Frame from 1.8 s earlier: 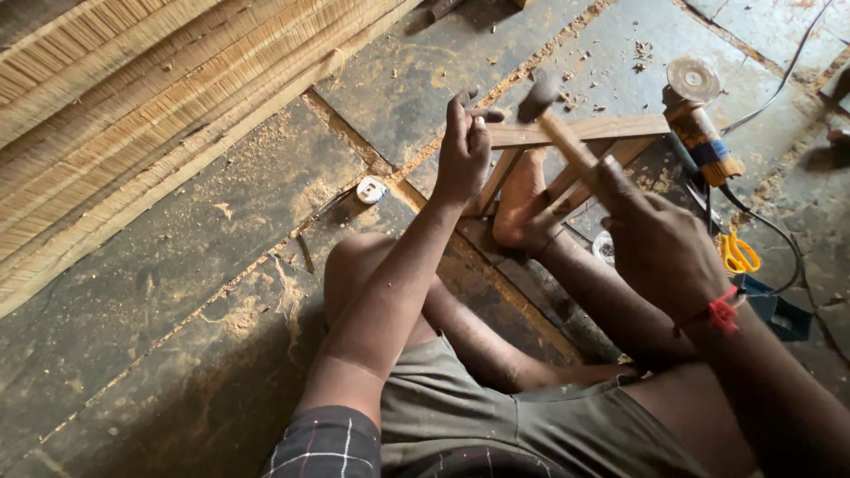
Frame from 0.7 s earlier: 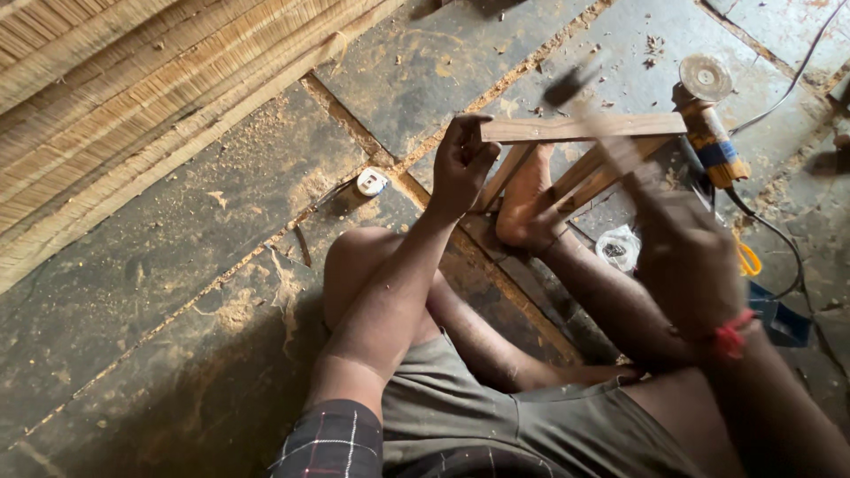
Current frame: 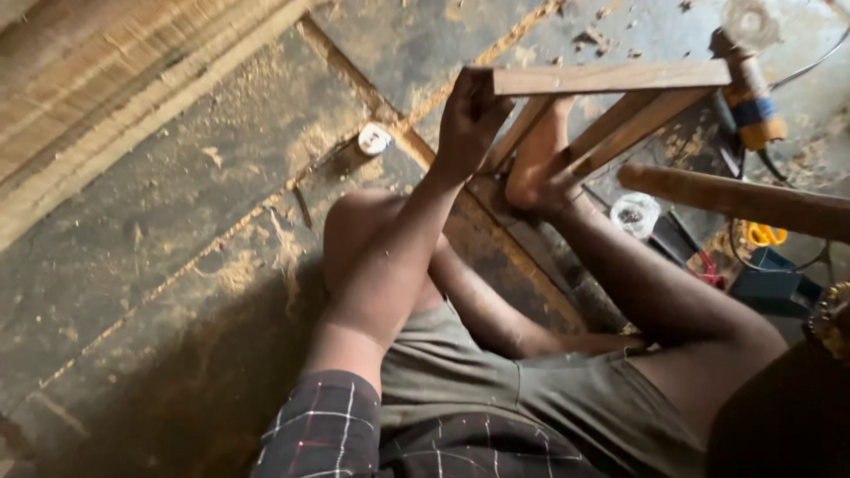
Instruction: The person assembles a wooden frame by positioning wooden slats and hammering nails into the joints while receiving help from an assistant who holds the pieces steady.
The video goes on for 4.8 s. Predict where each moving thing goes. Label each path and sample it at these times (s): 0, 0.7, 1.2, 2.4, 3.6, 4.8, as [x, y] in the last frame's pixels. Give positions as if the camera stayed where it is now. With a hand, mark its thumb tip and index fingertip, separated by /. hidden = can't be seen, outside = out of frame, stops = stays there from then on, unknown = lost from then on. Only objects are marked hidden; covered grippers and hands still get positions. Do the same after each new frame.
wooden-handled hammer: [757, 202] [737, 84] [568, 81] [706, 59] outside [814, 21]
slatted wooden frame: [584, 122] [585, 119] [580, 109] [595, 106] [571, 109] [576, 100]
left hand: [511, 103]/[502, 81] [505, 101]/[495, 69] [507, 102]/[499, 72] outside [563, 1]/[554, 31] outside/[561, 13]
right hand: [616, 236]/[630, 217] [686, 133]/[697, 92] [583, 98]/[581, 66] [710, 89]/[725, 28] [813, 84]/outside [795, 66]/[826, 8]

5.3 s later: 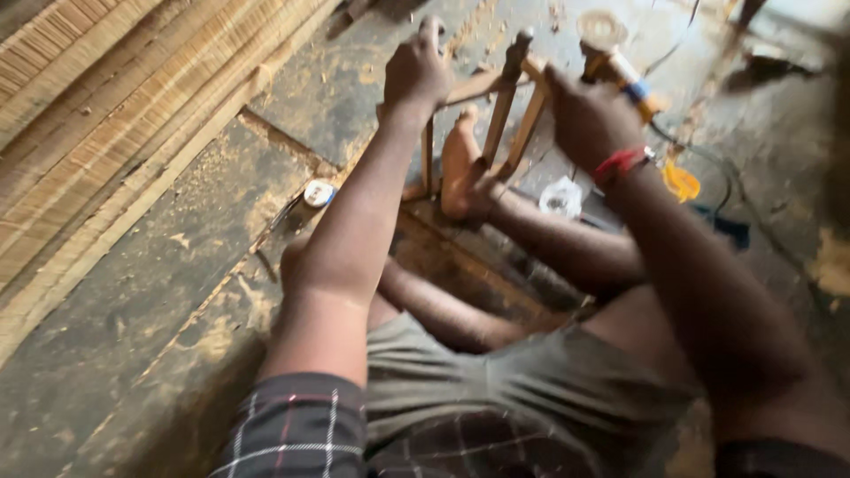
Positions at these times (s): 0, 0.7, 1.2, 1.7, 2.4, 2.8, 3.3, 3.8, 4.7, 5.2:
wooden-handled hammer: [547, 80] [632, 314] [652, 114] [491, 13] [485, 49] [597, 42] [592, 82] [577, 99] [535, 108] [456, 111]
slatted wooden frame: [471, 130] [476, 114] [506, 62] [453, 94] [441, 129] [447, 127] [446, 139] stops
left hand: [431, 42]/[437, 22] [471, 67]/[471, 74] [382, 53]/[390, 64] [441, 165]/[439, 180] [459, 99]/[448, 72] [476, 99]/[472, 80] [457, 68]/[460, 76] [428, 64]/[445, 44] [361, 68]/[382, 59] [360, 84]/[377, 55]
right hand: [566, 97]/[553, 64] [619, 291]/[619, 266] [653, 90]/[660, 86] [501, 33]/[498, 9] [488, 68]/[488, 46] [602, 63]/[605, 18] [610, 99]/[598, 57] [590, 122]/[580, 75] [539, 132]/[530, 76] [472, 127]/[450, 82]

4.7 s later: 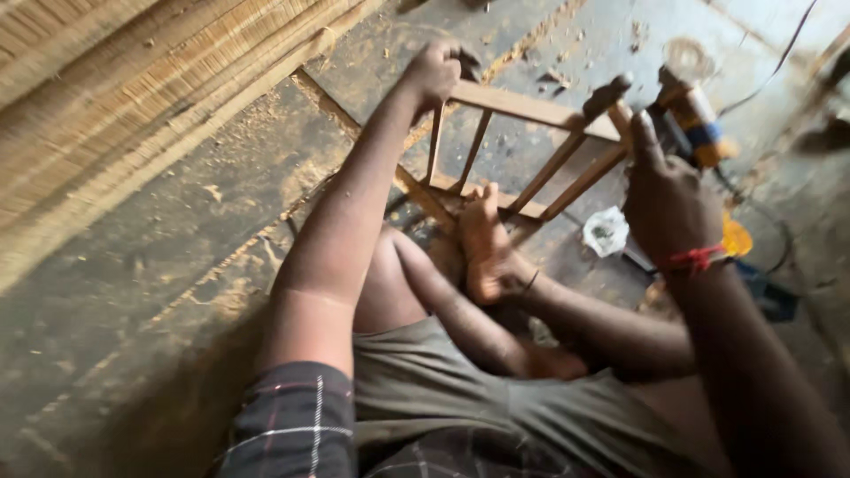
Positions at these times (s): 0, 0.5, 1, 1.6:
wooden-handled hammer: [631, 139] [544, 124] [582, 286] [643, 229]
slatted wooden frame: [511, 153] [514, 146] [539, 132] [539, 132]
left hand: [446, 54]/[470, 48] [441, 70]/[465, 43] [413, 33]/[429, 27] [426, 120]/[383, 78]
right hand: [628, 166]/[636, 105] [557, 145]/[546, 93] [581, 273]/[577, 245] [641, 212]/[636, 200]

